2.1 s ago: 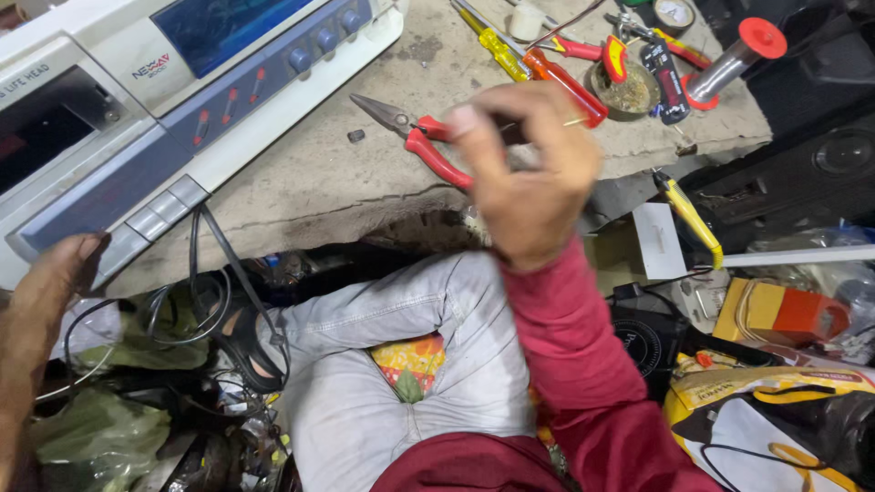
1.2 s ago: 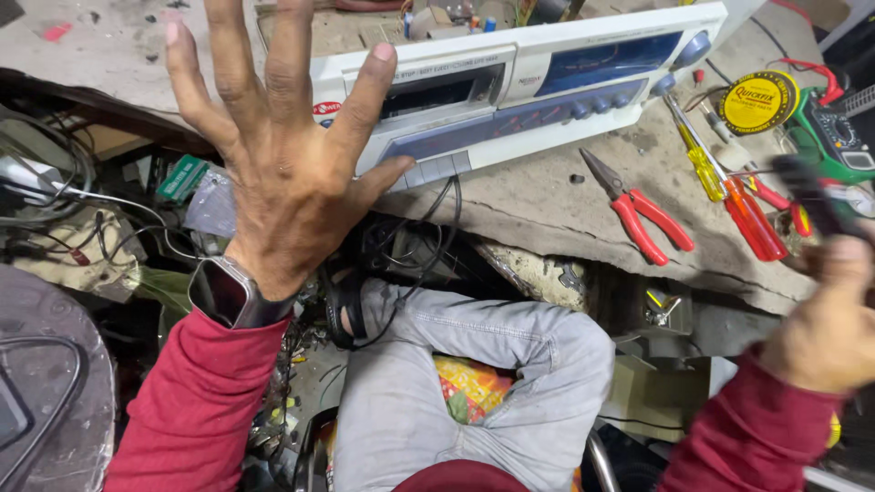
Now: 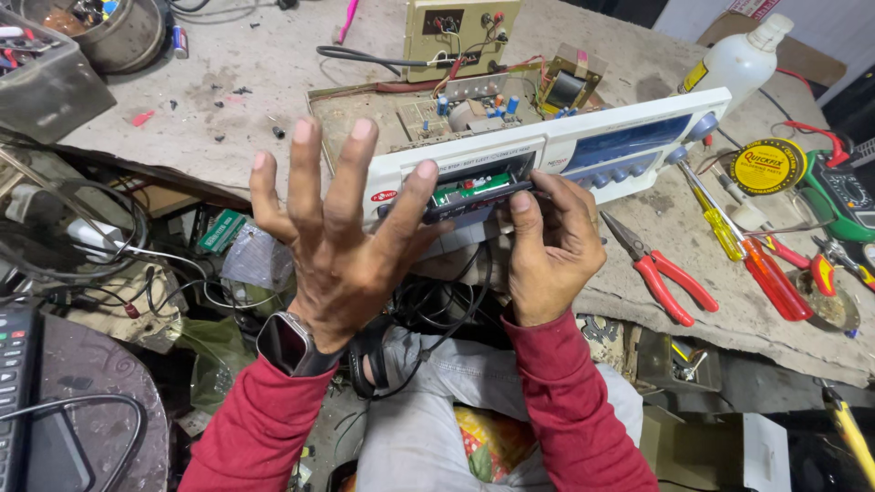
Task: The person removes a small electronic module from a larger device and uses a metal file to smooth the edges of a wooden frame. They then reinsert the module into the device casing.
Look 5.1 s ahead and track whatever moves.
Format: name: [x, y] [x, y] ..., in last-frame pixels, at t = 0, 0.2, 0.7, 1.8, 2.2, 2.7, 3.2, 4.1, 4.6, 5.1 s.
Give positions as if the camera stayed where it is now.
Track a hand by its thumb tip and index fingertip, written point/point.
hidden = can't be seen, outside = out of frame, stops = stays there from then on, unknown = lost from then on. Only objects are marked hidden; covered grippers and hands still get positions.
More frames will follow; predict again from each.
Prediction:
white cassette deck with blue display: [540, 144] [542, 137] [553, 142] [564, 141] [554, 138] [553, 141] [550, 132] [552, 146] [554, 142] [561, 140]
black MP3 module with green circuit board: [474, 194] [479, 185] [467, 206] [535, 205] [533, 200] [505, 198] [475, 192] [545, 172] [570, 180] [542, 185]
left hand: [444, 223]/[432, 166] [441, 216]/[429, 173] [410, 202]/[433, 172] [438, 225]/[431, 168] [439, 231]/[428, 169] [438, 229]/[432, 171] [434, 222]/[434, 171] [426, 227]/[450, 196] [437, 235]/[448, 196] [438, 234]/[434, 179]
right hand: [522, 196]/[540, 175] [512, 197]/[529, 177] [415, 247]/[481, 186] [448, 235]/[517, 179] [439, 236]/[551, 201] [438, 229]/[496, 198] [423, 230]/[490, 203] [432, 211]/[571, 189] [440, 213]/[565, 191] [436, 218]/[553, 172]

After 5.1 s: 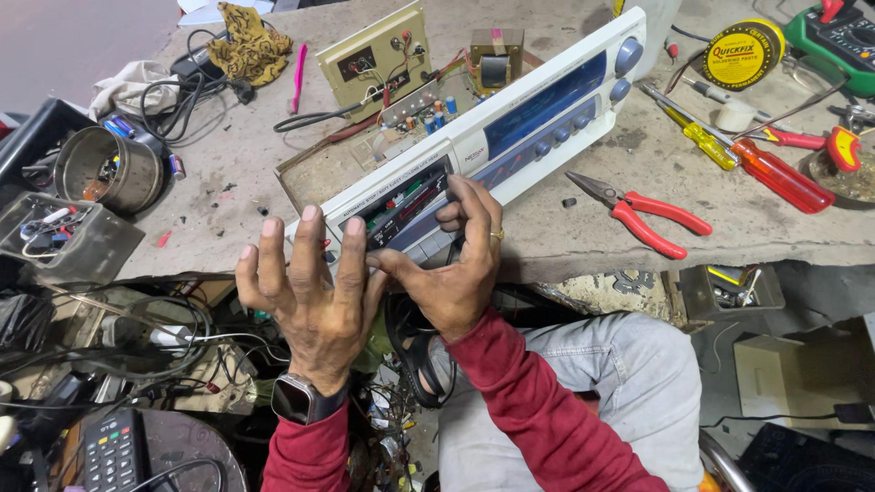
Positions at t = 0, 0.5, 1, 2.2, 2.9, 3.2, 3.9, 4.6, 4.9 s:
white cassette deck with blue display: [458, 148] [447, 148] [436, 148] [433, 151] [424, 173] [427, 168] [441, 173] [419, 175] [425, 179]
black MP3 module with green circuit board: [406, 212] [394, 214] [382, 220] [378, 226] [655, 159] [654, 174] stops
cream cassette door with black inner frame: [396, 200] [396, 200] [396, 200] [396, 200] [390, 207] [395, 203] [410, 202] [421, 202] [433, 198]
left hand: [387, 265]/[358, 224] [373, 251]/[329, 209] [368, 253]/[324, 205] [381, 253]/[328, 208] [355, 226]/[347, 206] [366, 219]/[359, 202] [367, 217]/[366, 198] [381, 237]/[376, 213] [386, 234]/[384, 221]
right hand: [380, 253]/[458, 179] [370, 253]/[453, 183] [372, 255]/[433, 189] [393, 246]/[381, 223] [629, 151]/[663, 104] [468, 217]/[491, 168] [443, 196]/[458, 159] [456, 176]/[458, 161] [460, 183]/[464, 131]

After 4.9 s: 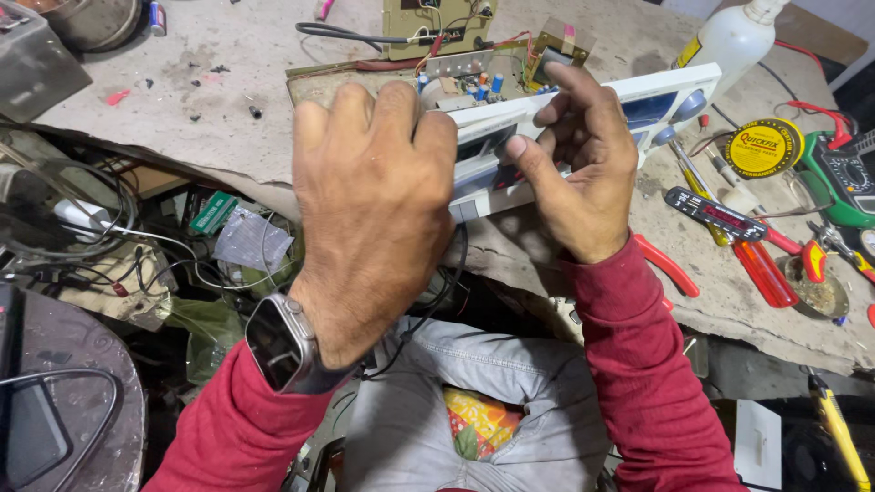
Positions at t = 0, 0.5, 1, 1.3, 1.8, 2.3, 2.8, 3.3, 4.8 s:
white cassette deck with blue display: [499, 116] [457, 280] stops
cream cassette door with black inner frame: [479, 150] [455, 246] [524, 327] [517, 422] [504, 473] [513, 463] [481, 483] [487, 481] [484, 472]
left hand: [424, 165]/[427, 149] [429, 295]/[435, 253] [458, 329]/[453, 296] [458, 388]/[470, 347] [452, 405]/[481, 373] [464, 419]/[482, 380] [483, 439]/[485, 385] [483, 448]/[479, 384] [505, 456]/[518, 422]
right hand: [515, 145]/[544, 87] [495, 252]/[514, 200] [591, 332]/[591, 309] [573, 487]/[589, 485] outside outside outside outside outside

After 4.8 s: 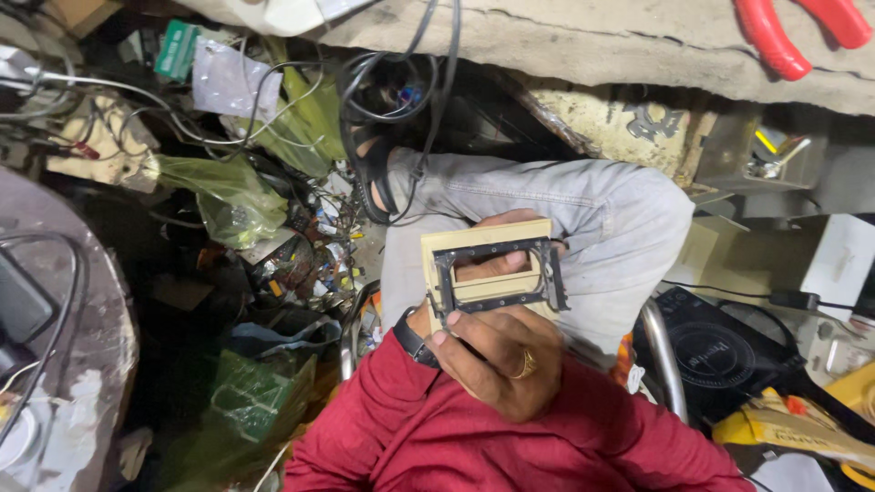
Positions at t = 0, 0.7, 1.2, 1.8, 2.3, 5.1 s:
cream cassette door with black inner frame: [492, 273] [535, 242] [526, 237] [503, 256] [505, 233] [494, 237]
left hand: [516, 256]/[531, 221] [461, 211]/[501, 229] [474, 216]/[500, 228] [491, 242]/[495, 246] [491, 225]/[490, 228] [492, 244]/[472, 253]
right hand: [435, 341]/[439, 333] [499, 323]/[506, 320] [559, 244]/[544, 222] [558, 252]/[536, 262] [588, 244]/[555, 249] unknown

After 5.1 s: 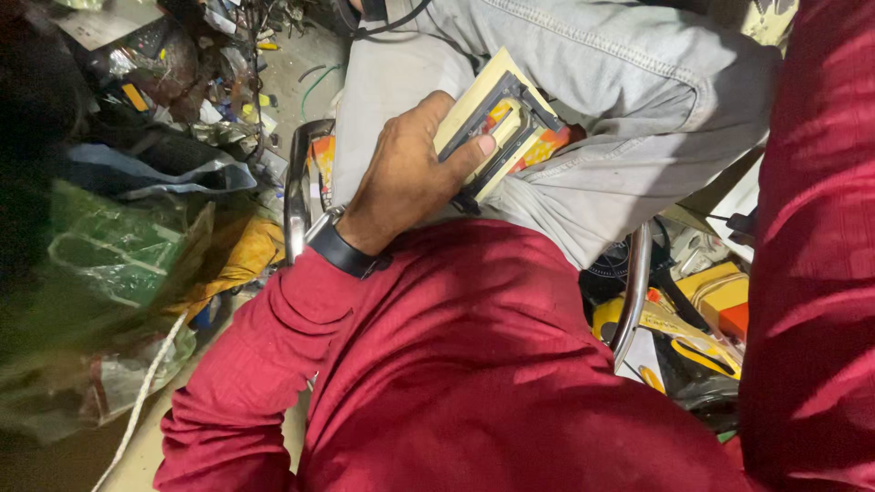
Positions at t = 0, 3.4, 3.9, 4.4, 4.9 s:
cream cassette door with black inner frame: [494, 127] [513, 94] [485, 175] [531, 193] [519, 177]
left hand: [491, 137]/[449, 142] [468, 84]/[475, 106] [512, 180]/[536, 80] [569, 166]/[557, 85] [536, 122]/[556, 89]

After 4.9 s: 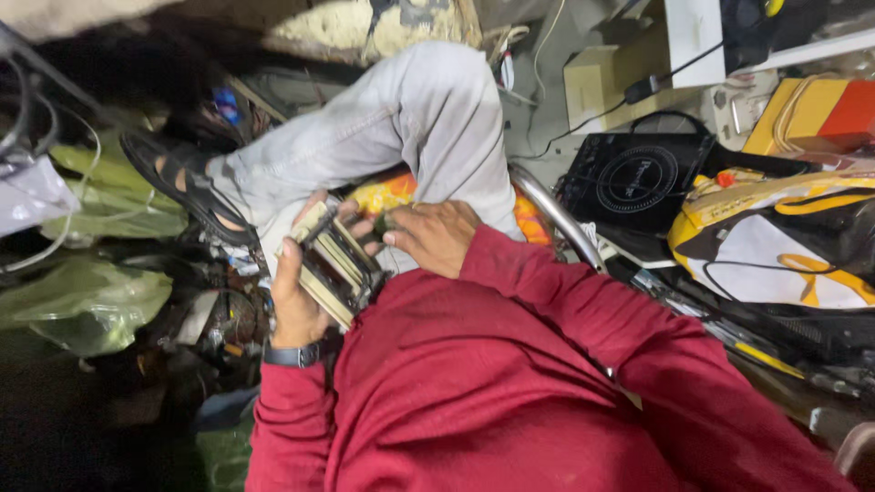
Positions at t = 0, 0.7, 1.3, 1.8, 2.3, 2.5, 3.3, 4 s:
cream cassette door with black inner frame: [332, 260] [334, 263] [341, 270] [342, 274] [356, 264] [347, 261] outside outside
left hand: [281, 242]/[322, 194] [289, 231]/[334, 205] [305, 236]/[341, 212] [314, 237]/[345, 218] [365, 256]/[383, 241] [346, 287]/[349, 228] outside outside
right hand: [391, 239]/[394, 223] [399, 226]/[400, 217] [401, 233]/[398, 221] [405, 234]/[397, 223] [405, 236]/[403, 228] [382, 218]/[375, 206] outside outside

